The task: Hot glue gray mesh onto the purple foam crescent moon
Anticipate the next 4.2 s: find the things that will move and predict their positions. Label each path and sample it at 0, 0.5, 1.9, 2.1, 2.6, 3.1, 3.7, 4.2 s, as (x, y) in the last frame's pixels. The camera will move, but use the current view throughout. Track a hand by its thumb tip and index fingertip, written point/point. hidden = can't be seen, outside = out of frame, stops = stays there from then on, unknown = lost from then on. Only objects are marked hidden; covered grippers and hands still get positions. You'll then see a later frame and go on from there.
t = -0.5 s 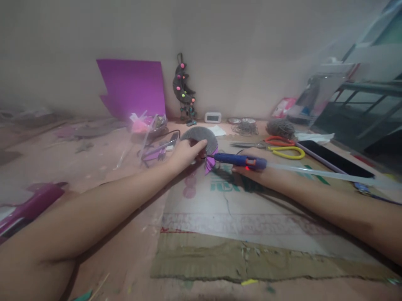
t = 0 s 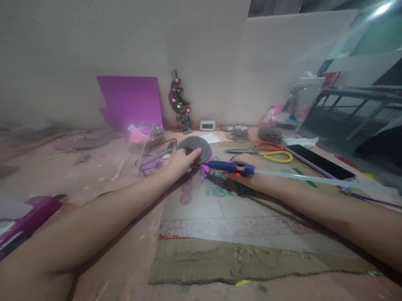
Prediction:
blue hot glue gun: (231, 168) (231, 168) (232, 166) (233, 165) (234, 163) (236, 160) (236, 159) (236, 157)
right hand: (225, 175)/(231, 172) (225, 175)/(232, 174) (226, 173)/(234, 172) (227, 171)/(234, 170) (228, 168)/(236, 168) (230, 164)/(238, 164) (230, 164)/(238, 165) (232, 162)/(237, 162)

